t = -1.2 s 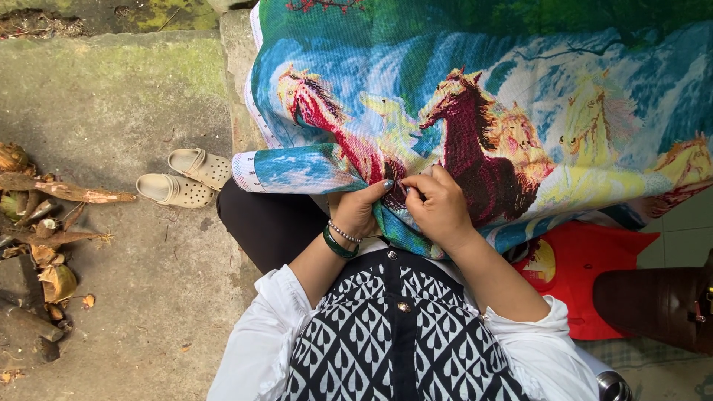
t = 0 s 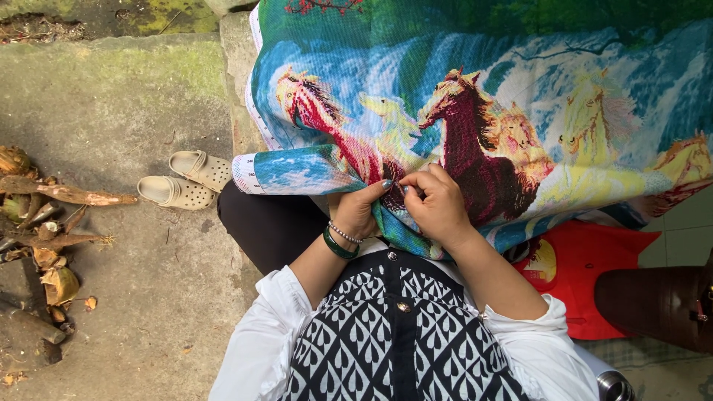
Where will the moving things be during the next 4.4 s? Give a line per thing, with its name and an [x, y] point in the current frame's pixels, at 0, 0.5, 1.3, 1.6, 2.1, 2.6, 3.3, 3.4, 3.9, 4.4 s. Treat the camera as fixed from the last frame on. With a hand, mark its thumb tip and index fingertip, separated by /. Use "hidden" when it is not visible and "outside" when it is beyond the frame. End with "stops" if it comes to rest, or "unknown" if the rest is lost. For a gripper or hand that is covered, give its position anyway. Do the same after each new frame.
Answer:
embroidery needle with thread: [398, 185] [398, 185] [387, 175] [385, 179] [423, 128] [420, 137] [412, 172] [400, 187] [395, 195] [394, 196]
right hand: [410, 187]/[403, 181] [412, 186]/[402, 181] [413, 174]/[391, 176] [394, 172]/[388, 180] [435, 123]/[434, 124] [428, 133]/[434, 128] [419, 166]/[423, 152] [409, 183]/[412, 172] [400, 195]/[404, 191] [399, 196]/[401, 191]

